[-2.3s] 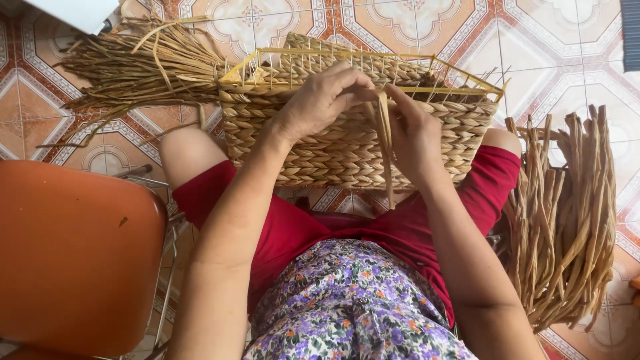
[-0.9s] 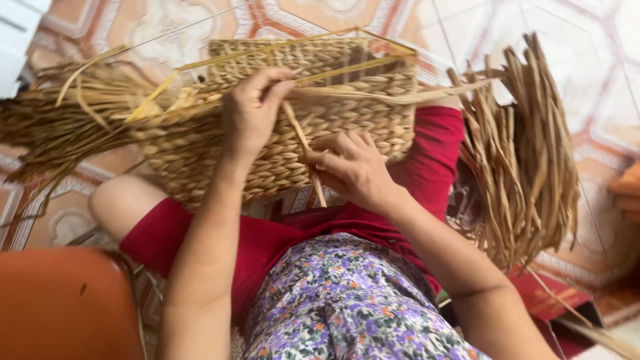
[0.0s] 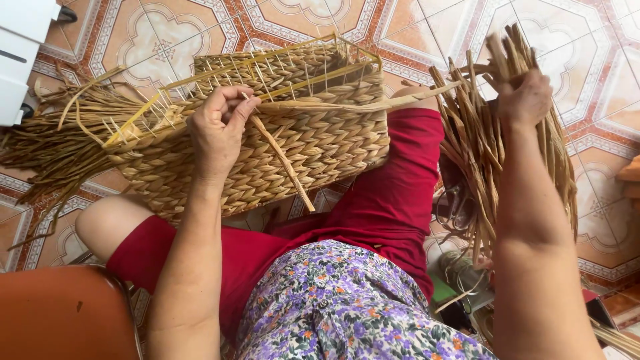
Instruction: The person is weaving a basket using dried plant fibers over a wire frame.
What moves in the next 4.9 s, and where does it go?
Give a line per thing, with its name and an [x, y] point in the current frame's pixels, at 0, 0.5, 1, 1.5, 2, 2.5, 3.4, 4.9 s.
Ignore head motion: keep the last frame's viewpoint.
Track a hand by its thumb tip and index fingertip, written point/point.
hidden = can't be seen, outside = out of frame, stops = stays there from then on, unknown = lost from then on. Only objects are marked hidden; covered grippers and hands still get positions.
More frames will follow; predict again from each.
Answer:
long dried fiber strand: [502, 66] [485, 48] outside [382, 95] [386, 80] [379, 86] [359, 131] [402, 53]
left hand: [252, 98]/[249, 93] [251, 95]/[247, 88] [255, 91]/[245, 94] [258, 109]/[248, 111] [266, 97]/[258, 94] [284, 95]/[277, 87] [286, 84]/[288, 83] [305, 74]/[305, 78]

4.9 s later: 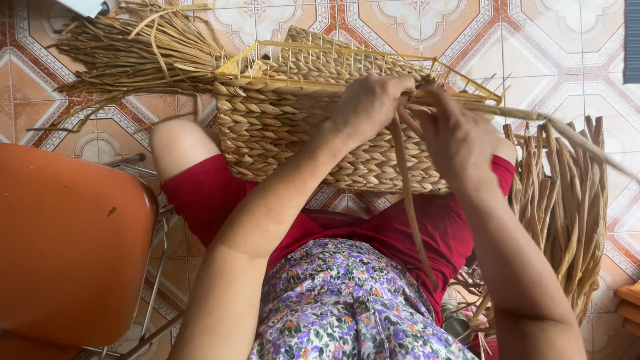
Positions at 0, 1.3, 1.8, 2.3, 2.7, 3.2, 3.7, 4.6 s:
long dried fiber strand: [520, 115] [530, 88] [550, 73] [500, 133] [497, 142] [548, 170] [538, 64] [454, 189]
left hand: [408, 93]/[406, 96] [425, 93]/[416, 93] [425, 96]/[422, 92] [435, 105]/[438, 97] [420, 98]/[423, 77] [432, 103]/[432, 99] [433, 89]/[433, 87] [430, 102]/[434, 84]
right hand: [412, 110]/[422, 98] [461, 103]/[465, 101] [424, 112]/[428, 109] [432, 121]/[455, 98] [456, 107]/[465, 112] [466, 126]/[466, 128] [437, 108]/[448, 107] [456, 134]/[481, 127]

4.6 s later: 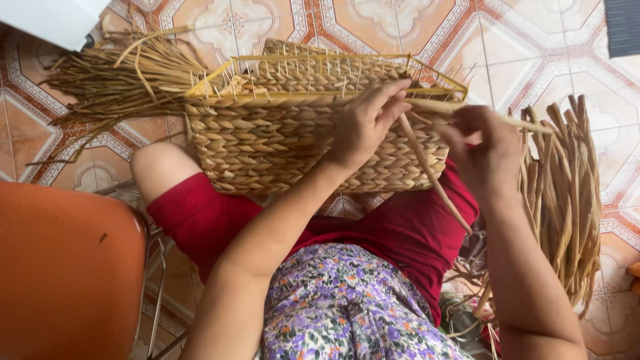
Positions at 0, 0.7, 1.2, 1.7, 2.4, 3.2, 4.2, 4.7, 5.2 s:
woven basket on wire frame: [320, 124] [319, 122] [319, 121] [319, 119] [323, 125] [307, 127] [312, 131] [308, 130] [307, 127]
long dried fiber strand: [436, 182] [507, 65] [470, 166] [478, 162] [438, 211] [418, 159] [510, 67] [468, 165] [454, 145]
left hand: [404, 98]/[406, 80] [417, 93]/[412, 95] [425, 97]/[427, 95] [416, 94]/[419, 75] [419, 98]/[417, 97] [408, 95]/[404, 95] [426, 96]/[420, 97] [436, 111]/[439, 108] [434, 112]/[433, 99]
right hand: [436, 126]/[460, 118] [449, 103]/[451, 98] [450, 108]/[467, 97] [460, 102]/[480, 102] [481, 207]/[474, 199] [422, 174]/[427, 161] [428, 118]/[436, 120] [456, 118]/[473, 116] [447, 145]/[461, 138]

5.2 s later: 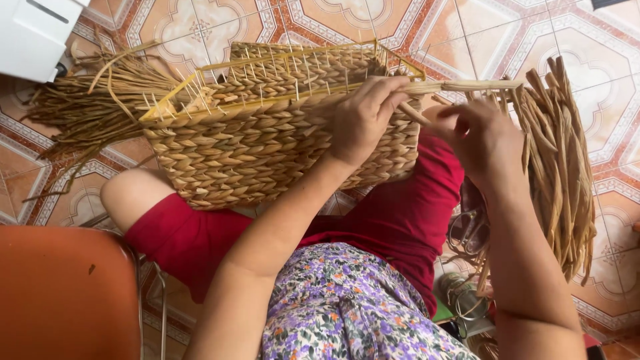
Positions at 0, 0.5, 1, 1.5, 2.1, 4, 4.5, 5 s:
long dried fiber strand: [435, 128] [474, 111] [454, 109] [470, 121] [465, 120] [448, 174] [458, 155] [456, 149]
left hand: [406, 97]/[403, 83] [411, 110]/[411, 100] [408, 108]/[405, 99] [407, 109]/[402, 100] [411, 88]/[402, 37] [414, 82]/[421, 58] [413, 74]/[417, 60] [406, 81]/[415, 60]
right hand: [430, 129]/[444, 119] [449, 107]/[448, 107] [433, 97]/[426, 89] [422, 84]/[412, 87] [485, 59]/[484, 61] [592, 114]/[609, 98] [440, 87]/[441, 78] [431, 78]/[426, 75]

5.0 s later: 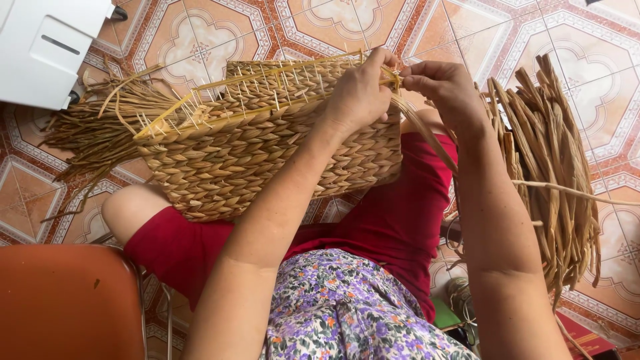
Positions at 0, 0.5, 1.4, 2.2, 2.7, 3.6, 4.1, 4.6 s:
woven basket on wire frame: [272, 138] [270, 137] [269, 137] [269, 134] [271, 137] [316, 165] [245, 217] [237, 218]
long dried fiber strand: [438, 148] [435, 143] [429, 140] [457, 115] [473, 108] [360, 156] [295, 301] [231, 151]
long dried fiber strand: [530, 184] [528, 167] [515, 131] [512, 124] [522, 132] [330, 277] [247, 243] [269, 299]
left hand: [383, 84]/[389, 64] [377, 82]/[386, 62] [378, 69]/[377, 50] [385, 80]/[386, 58] [399, 66]/[390, 58] [179, 180]/[182, 163] [188, 219]/[175, 224] [188, 205]/[176, 206]
right hand: [406, 80]/[402, 77] [396, 78]/[396, 77] [397, 76]/[403, 70] [420, 104]/[423, 97] [414, 71]/[415, 61] [409, 204]/[437, 168] [353, 201]/[342, 194] [207, 226]/[191, 221]

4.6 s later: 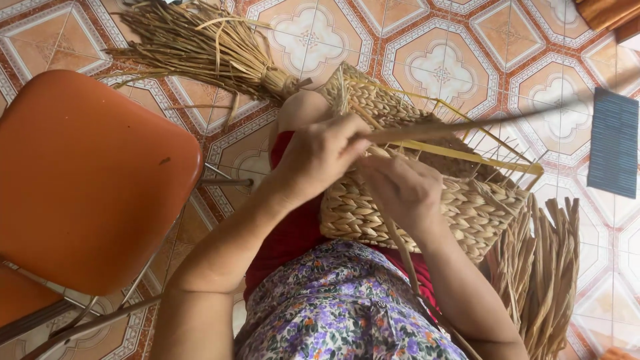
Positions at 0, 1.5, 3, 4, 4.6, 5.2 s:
woven basket on wire frame: [420, 172] [423, 171] [426, 171] [429, 168] stops
long dried fiber strand: [480, 122] [478, 227] [477, 170] [490, 119] [489, 179] [477, 169]
long dried fiber strand: [402, 250] [512, 208] [445, 185] [442, 183] [424, 224] [431, 220]
left hand: [370, 139]/[364, 134] [387, 138]/[382, 128] [396, 149]/[400, 133] [398, 129]/[397, 121] [415, 137]/[410, 137] [392, 125]/[399, 119]
right hand: [378, 165]/[377, 153] [401, 143]/[400, 123] [450, 158]/[456, 154] [401, 155]/[411, 146] [413, 163]/[425, 151] [452, 168]/[474, 176]

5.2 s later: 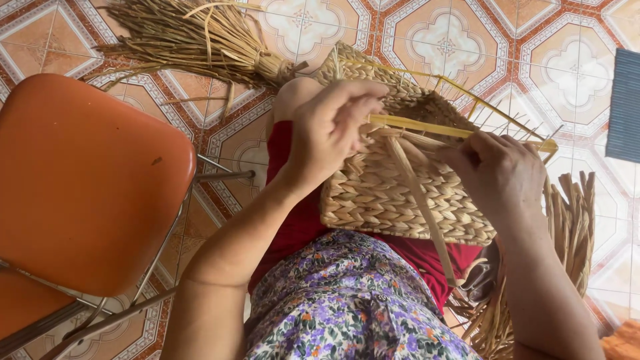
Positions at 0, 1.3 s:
long dried fiber strand: [470, 155] [476, 143]
long dried fiber strand: [425, 210] [453, 182]
left hand: [377, 115]/[385, 108] [410, 154]/[403, 143]
right hand: [444, 155]/[468, 162] [431, 147]/[438, 140]

